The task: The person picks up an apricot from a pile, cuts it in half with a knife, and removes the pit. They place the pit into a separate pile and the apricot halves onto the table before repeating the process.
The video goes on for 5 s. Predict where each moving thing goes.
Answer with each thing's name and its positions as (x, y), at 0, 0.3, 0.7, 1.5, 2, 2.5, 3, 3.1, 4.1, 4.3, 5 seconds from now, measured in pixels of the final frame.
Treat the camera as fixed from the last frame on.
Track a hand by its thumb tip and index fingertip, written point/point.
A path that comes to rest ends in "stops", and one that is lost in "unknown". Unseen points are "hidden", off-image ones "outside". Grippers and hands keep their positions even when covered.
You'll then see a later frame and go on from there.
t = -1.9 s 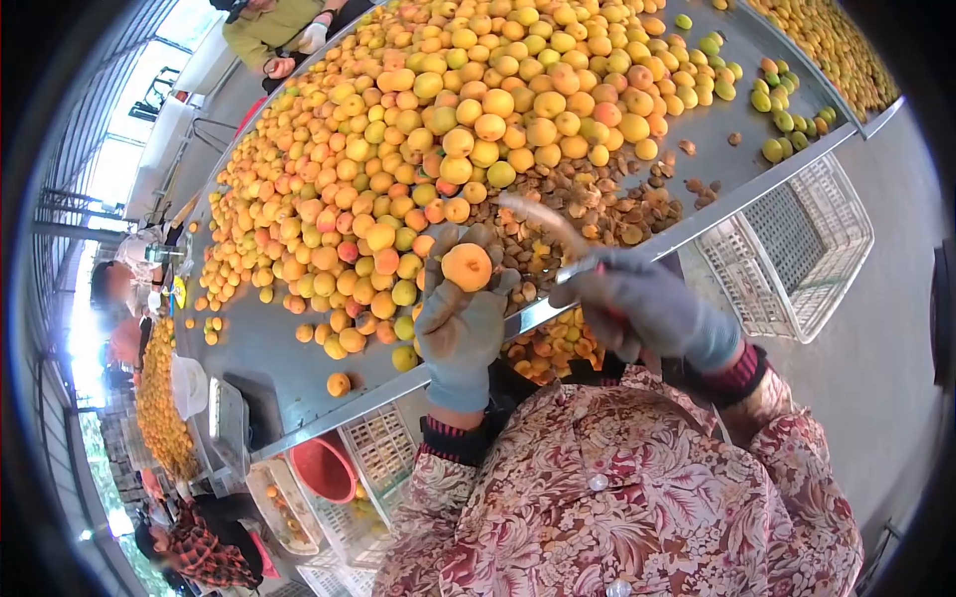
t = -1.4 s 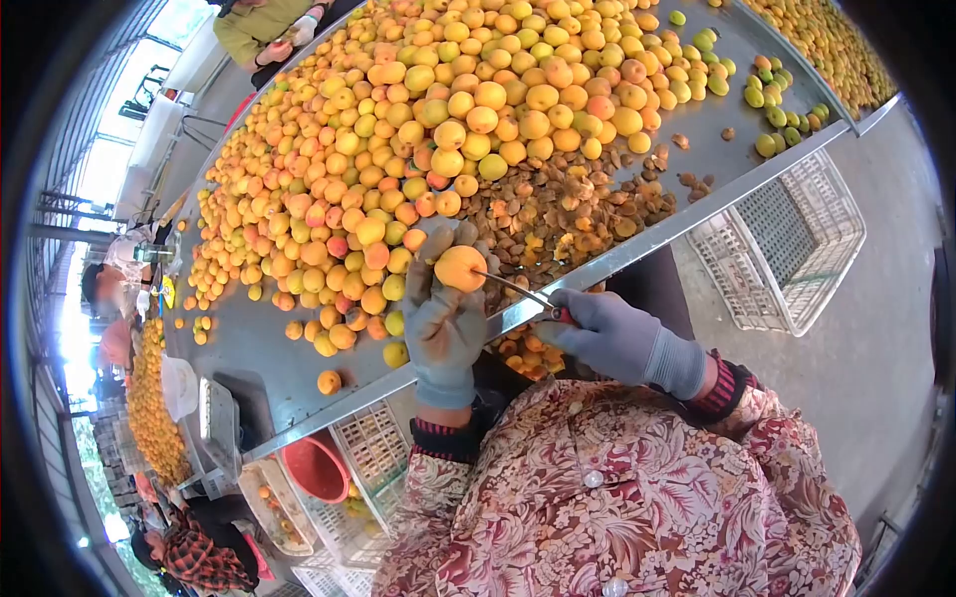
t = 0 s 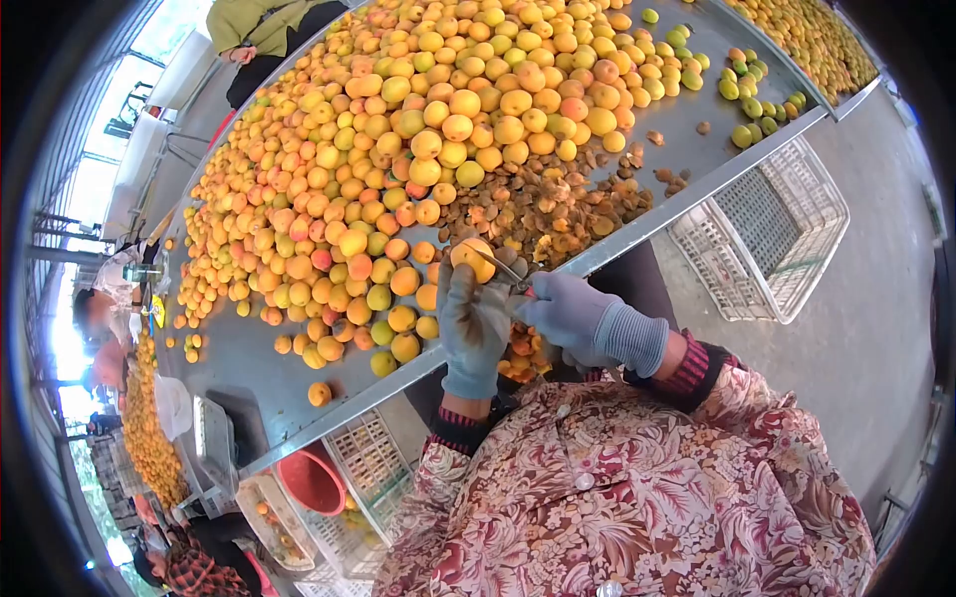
red-handled curved knife: (521, 281) (511, 286) (509, 288) (527, 283) (532, 274) (525, 279) (529, 271) (529, 268) (580, 233) (521, 216) (545, 215)
yellow-orange apricot: (472, 261) (475, 259) (468, 265) (486, 265) (477, 262) (483, 257) (486, 252) (482, 249) (459, 242) (495, 259) (518, 256)
left hand: (449, 272)/(469, 243) (462, 273)/(491, 247) (441, 274)/(482, 251) (471, 284)/(486, 257) (464, 260)/(500, 246) (452, 263)/(493, 246) (470, 253)/(494, 240) (463, 252)/(489, 236) (430, 241)/(490, 225) (484, 261)/(495, 251) (543, 263)/(502, 246)
right hand: (508, 309)/(537, 323) (505, 311)/(525, 317) (497, 312)/(520, 315) (516, 310)/(519, 322) (526, 297)/(525, 304) (516, 308)/(529, 315) (525, 294)/(535, 303) (524, 299)/(537, 310) (544, 262)/(551, 280) (506, 229)/(494, 249) (527, 221)/(519, 235)

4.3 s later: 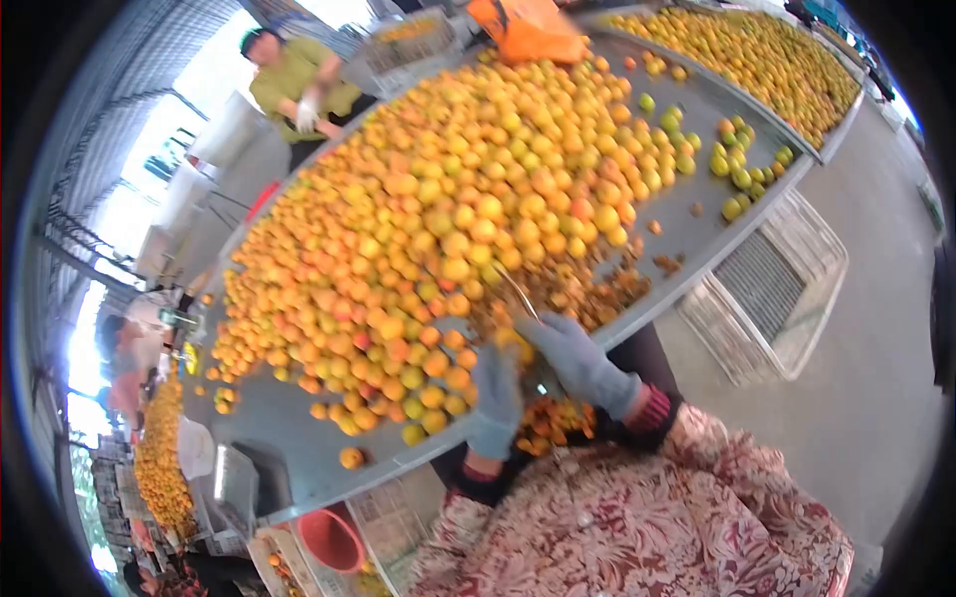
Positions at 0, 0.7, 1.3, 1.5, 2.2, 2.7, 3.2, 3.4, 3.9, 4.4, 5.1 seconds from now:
red-handled curved knife: (532, 312) (552, 309) (551, 310) (542, 313) (529, 306) (512, 310) (534, 336) (567, 313) (570, 258) (563, 267) (560, 273)
yellow-orange apricot: (512, 346) (531, 343) (529, 343) (526, 350) (508, 342) (495, 336) (462, 359) (466, 363) (508, 371) (530, 369) (532, 353)
left hand: (503, 348)/(513, 339) (550, 349)/(518, 336) (542, 345)/(528, 350) (539, 348)/(513, 348) (511, 336)/(515, 343) (468, 330)/(491, 322) (445, 344)/(471, 343) (446, 356)/(477, 351) (539, 384)/(519, 357) (527, 367)/(545, 365) (522, 353)/(528, 340)
right hand: (520, 322)/(511, 338) (537, 315)/(532, 327) (534, 315)/(539, 336) (529, 313)/(525, 337) (509, 313)/(517, 331) (494, 314)/(507, 318) (525, 351)/(528, 379) (541, 328)/(538, 338) (540, 260)/(503, 260) (522, 271)/(512, 264) (524, 276)/(515, 268)

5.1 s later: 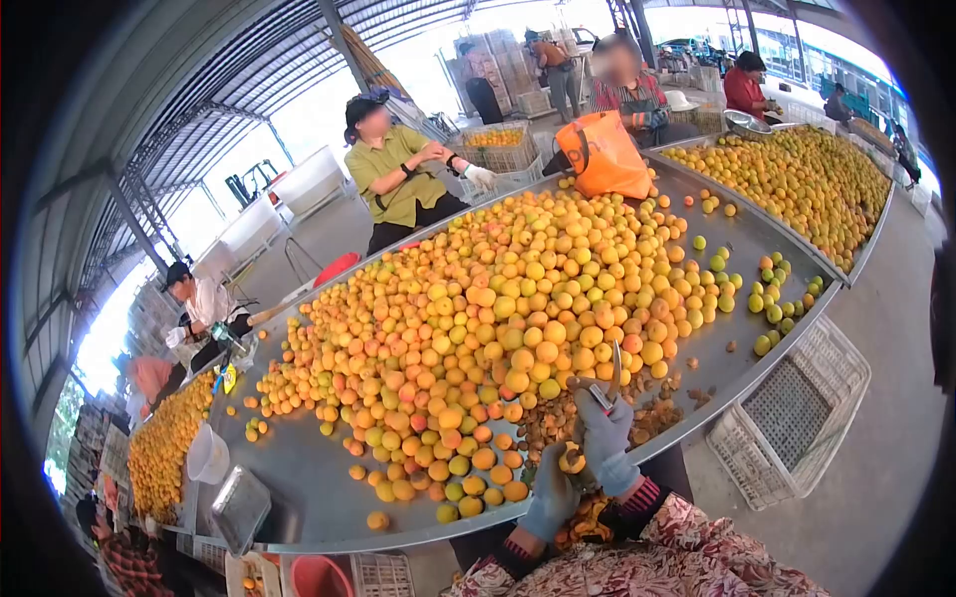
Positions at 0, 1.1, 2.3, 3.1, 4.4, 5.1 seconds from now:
red-handled curved knife: (609, 396) (614, 393) (592, 413) stops
yellow-orange apricot: (572, 460) (552, 434) hidden hidden hidden hidden
yellow-orange apricot: hidden hidden hidden (481, 440) (525, 459) (522, 459)
left hand: (564, 458)/(570, 449) (538, 422)/(563, 428) (530, 476)/(524, 460) (490, 458)/(488, 430) (515, 461)/(522, 441) (520, 464)/(523, 445)
right hand: (583, 394)/(576, 387) (604, 374)/(591, 367) (584, 434)/(582, 432) (585, 429)/(584, 425) (586, 425)/(583, 434) (585, 426)/(585, 435)

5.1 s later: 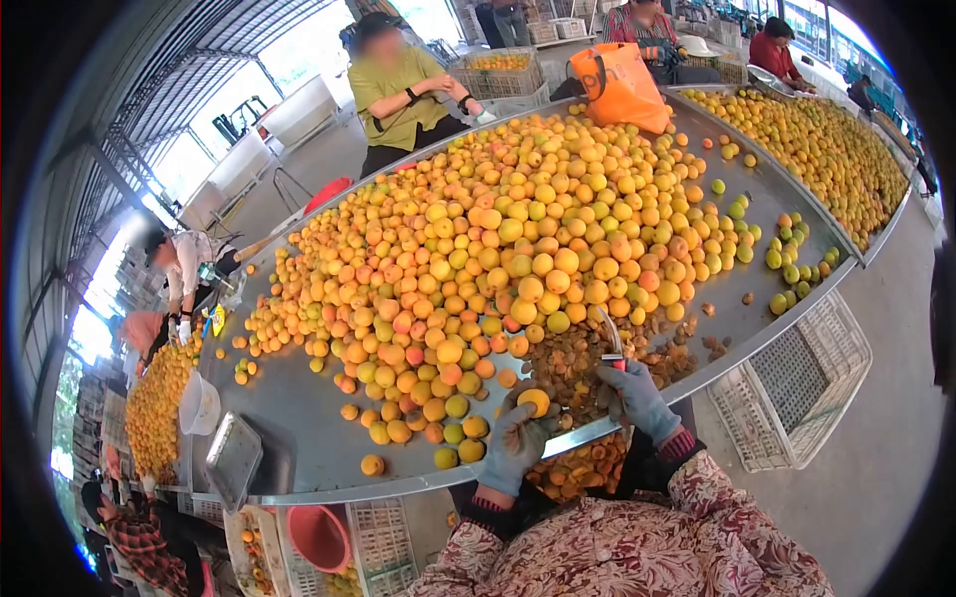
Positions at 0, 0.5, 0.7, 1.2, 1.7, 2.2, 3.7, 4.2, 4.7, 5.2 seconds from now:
red-handled curved knife: (617, 355) (621, 352) (618, 355) (623, 358) (646, 336) (578, 443) (581, 431) (587, 427) stops
yellow-orange apricot: (532, 403) (523, 391) (514, 393) (530, 407) (533, 406) (521, 405) (553, 403) (566, 400) (573, 400) (567, 393)
left hand: (530, 409)/(533, 387) (511, 419)/(508, 369) (518, 419)/(502, 357) (503, 409)/(533, 383) (505, 398)/(542, 381) (490, 400)/(526, 379) (539, 398)/(566, 398) (561, 402)/(578, 390) (557, 399)/(580, 393) (585, 411)/(587, 395)
right hand: (602, 370)/(601, 379) (609, 360)/(601, 363) (606, 361)/(600, 367) (610, 361)/(604, 363) (622, 348)/(595, 357) (577, 457)/(576, 464) (577, 450)/(584, 455) (581, 445)/(593, 447) stops

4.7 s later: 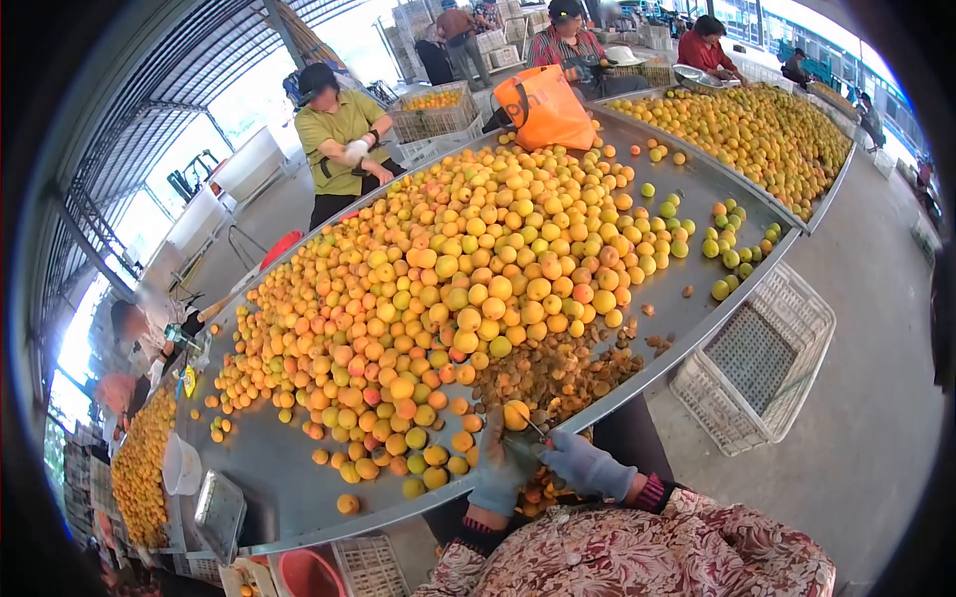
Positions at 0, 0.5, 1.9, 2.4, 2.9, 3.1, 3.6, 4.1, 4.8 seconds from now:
red-handled curved knife: (541, 434) (538, 436) (537, 384) (546, 368) (557, 409) (530, 410) (562, 393) (557, 403) (553, 417)
yellow-orange apricot: (515, 415) (505, 408) hidden (473, 407) (472, 423) (500, 427) (502, 422) (473, 417) (470, 434)
left hand: (500, 416)/(521, 407) (523, 422)/(527, 408) (520, 404)/(511, 397) (455, 398)/(488, 392) (452, 406)/(491, 403) (474, 407)/(514, 406) (490, 415)/(513, 403) (454, 414)/(476, 393) (450, 412)/(479, 412)
right hand: (538, 453)/(548, 456) (531, 456)/(547, 458) (518, 392)/(514, 400) (539, 378)/(527, 406) (542, 427)/(533, 421) (517, 430)/(515, 420) (545, 406)/(540, 403) (548, 414)/(533, 423) (540, 433)/(525, 440)

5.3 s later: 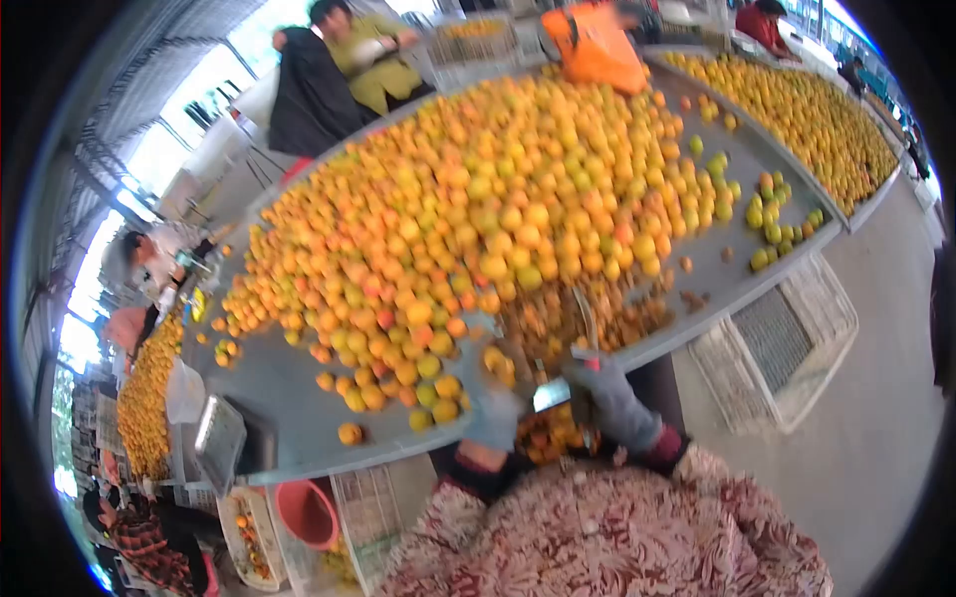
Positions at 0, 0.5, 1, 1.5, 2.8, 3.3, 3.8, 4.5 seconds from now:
red-handled curved knife: (590, 351) (566, 351) (552, 362) (552, 356) (604, 315) (609, 317) (556, 365) (546, 391)
yellow-orange apricot: (499, 366) (516, 368) (528, 376) (545, 380) hidden hidden hidden hidden
red-blushed orange apricot: hidden hidden hidden hidden hidden (467, 371) (490, 361) (503, 362)
left hand: (483, 339)/(502, 341) (495, 335)/(520, 340) (517, 347)/(531, 348) (548, 367)/(551, 351) (507, 388)/(490, 349) (471, 368)/(466, 334) (459, 365)/(481, 332) (490, 367)/(508, 342)
right hand: (567, 384)/(556, 373) (540, 370)/(536, 345) (540, 385)/(537, 362) (550, 371)/(558, 359) (588, 331)/(587, 329) (589, 333)/(587, 326) (538, 378)/(544, 393) (535, 407)/(552, 404)

